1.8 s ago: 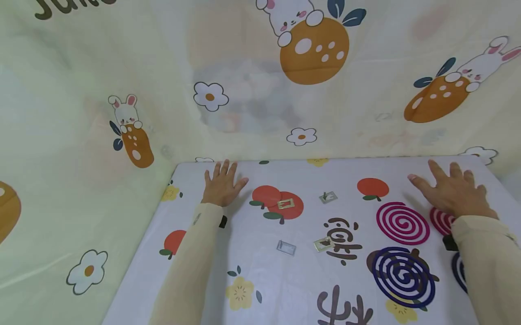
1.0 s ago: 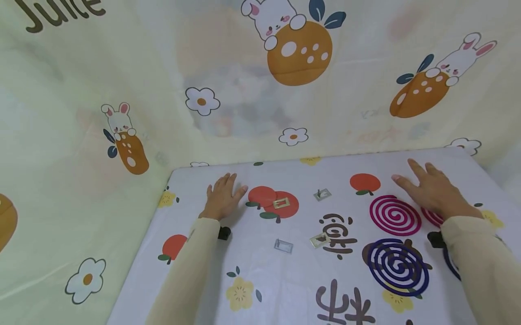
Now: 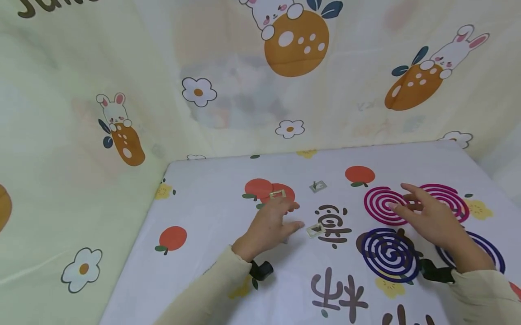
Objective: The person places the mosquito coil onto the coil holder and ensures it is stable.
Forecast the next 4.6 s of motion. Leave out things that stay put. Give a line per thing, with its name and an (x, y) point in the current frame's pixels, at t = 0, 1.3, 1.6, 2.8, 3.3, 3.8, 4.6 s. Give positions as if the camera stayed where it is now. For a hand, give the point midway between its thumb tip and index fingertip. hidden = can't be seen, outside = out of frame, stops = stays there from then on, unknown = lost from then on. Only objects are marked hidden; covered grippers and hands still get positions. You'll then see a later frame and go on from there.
dark purple mosquito coil: (390, 255) (389, 254) (388, 255) (377, 254) (375, 257) (375, 256) (372, 251)
small metal coil holder: (316, 229) (320, 233) (321, 237) hidden (330, 240) (331, 244) (333, 250)
left hand: (307, 214) (322, 233) (323, 237) (328, 239) (330, 241) (333, 245) (327, 250)
right hand: (400, 193) (401, 243) (400, 245) (387, 237) (387, 239) (387, 239) (383, 235)

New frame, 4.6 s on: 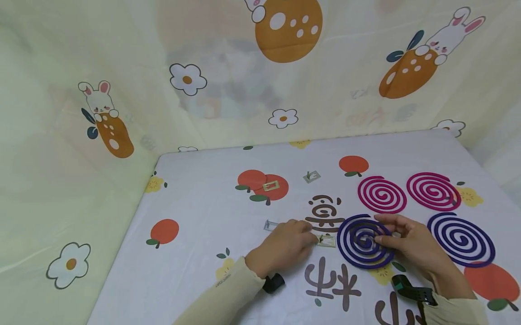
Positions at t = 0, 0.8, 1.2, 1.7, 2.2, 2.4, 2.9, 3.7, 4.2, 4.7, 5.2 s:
dark purple mosquito coil: (366, 241) (351, 233) (339, 230) (334, 232) (333, 231) (333, 231) (329, 232) stops
left hand: (321, 241) (329, 249) (334, 249) unknown
right hand: (377, 225) (365, 218) (351, 215) (346, 216) (344, 216) (343, 217) (339, 217) stops

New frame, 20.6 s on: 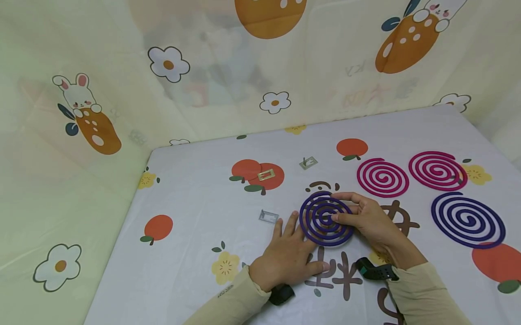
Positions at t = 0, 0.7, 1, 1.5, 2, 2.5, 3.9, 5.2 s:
dark purple mosquito coil: (326, 218) (327, 219) (327, 220) (327, 222) (326, 222) (326, 223) (333, 207) (331, 196)
right hand: (337, 205) (337, 205) (337, 206) (337, 207) (336, 206) (336, 208) (341, 193) (347, 193)

